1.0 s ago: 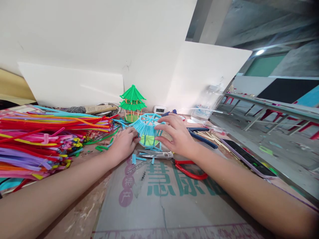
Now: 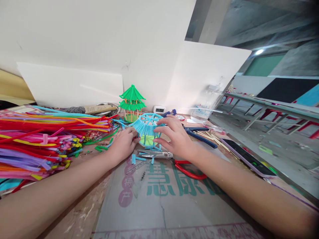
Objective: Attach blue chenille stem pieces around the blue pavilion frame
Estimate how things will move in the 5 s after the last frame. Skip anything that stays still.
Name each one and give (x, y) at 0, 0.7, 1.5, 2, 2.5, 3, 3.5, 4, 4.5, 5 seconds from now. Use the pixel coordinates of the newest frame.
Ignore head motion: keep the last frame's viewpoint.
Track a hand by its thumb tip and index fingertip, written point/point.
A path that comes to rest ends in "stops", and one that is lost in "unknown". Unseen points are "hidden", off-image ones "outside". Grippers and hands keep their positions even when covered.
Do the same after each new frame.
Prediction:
left hand: (139, 138)/(136, 141) (139, 138)/(137, 140) (139, 138)/(136, 140) (139, 137)/(136, 140) (135, 136)/(137, 136) (142, 116)/(141, 119) (152, 121)/(148, 123) (153, 124)/(148, 127) stops
right hand: (154, 139)/(154, 131) (155, 137)/(153, 126) (157, 136)/(155, 125) (159, 131)/(158, 121) (171, 126)/(171, 132) (158, 137)/(160, 142) stops

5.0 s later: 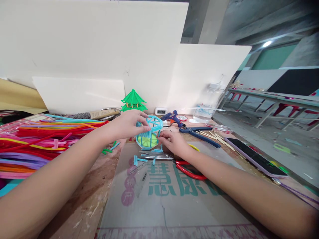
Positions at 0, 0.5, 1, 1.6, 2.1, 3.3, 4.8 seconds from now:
right hand: (159, 138)/(159, 142) (158, 138)/(159, 142) (159, 138)/(159, 142) (151, 138)/(150, 146) (148, 138)/(152, 147) (147, 138)/(151, 146) (157, 132)/(154, 142)

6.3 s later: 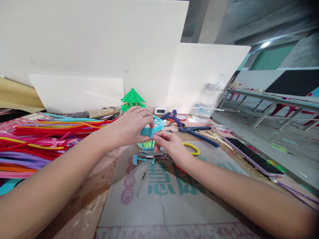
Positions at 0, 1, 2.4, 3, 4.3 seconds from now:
left hand: (151, 138)/(152, 128) (155, 127)/(151, 130) (153, 126)/(149, 128) (167, 137)/(172, 123) (151, 123)/(149, 120)
right hand: (151, 136)/(153, 142) (154, 134)/(153, 142) (186, 109)/(186, 115) (172, 113)/(170, 117) (161, 131)/(164, 133)

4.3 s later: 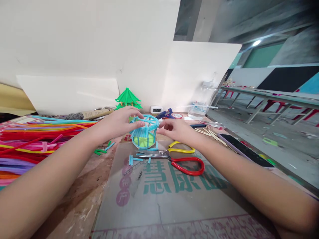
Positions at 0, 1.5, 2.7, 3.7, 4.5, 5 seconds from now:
dark blue hot glue gun: (166, 114) (166, 114) (167, 113) (175, 126) stops
left hand: (146, 123)/(144, 120) (150, 127)/(146, 129) (145, 123)/(145, 126) (145, 128)/(146, 128) (145, 129)/(143, 129) (146, 129)/(142, 129)
right hand: (156, 130)/(160, 132) (173, 122)/(178, 127) (169, 119)/(169, 116) (169, 134)/(169, 134) (168, 134)/(166, 129) (168, 134)/(164, 124)

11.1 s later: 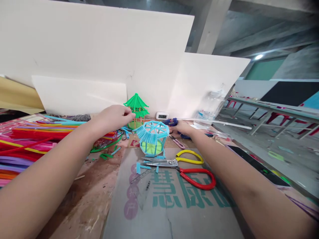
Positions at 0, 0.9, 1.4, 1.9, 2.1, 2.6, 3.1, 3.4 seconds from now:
dark blue hot glue gun: (171, 123) (175, 128) (172, 121) (169, 118) (165, 118) (167, 121) (169, 123) (170, 124)
short blue chenille stem piece: hidden hidden hidden hidden hidden (151, 168) (145, 141) (144, 132)
left hand: (136, 117)/(128, 124) (137, 168)/(139, 171) (139, 163)/(140, 170) (138, 165)/(139, 170) (139, 164)/(139, 171) (141, 164)/(140, 172) (142, 144)/(135, 150) (141, 136)/(134, 142)
right hand: (169, 128)/(171, 129) (176, 135)/(176, 131) (175, 126)/(176, 124) (174, 123)/(173, 123) (168, 123)/(167, 125) (168, 126)/(169, 125) (172, 127)/(171, 124) (176, 126)/(179, 128)

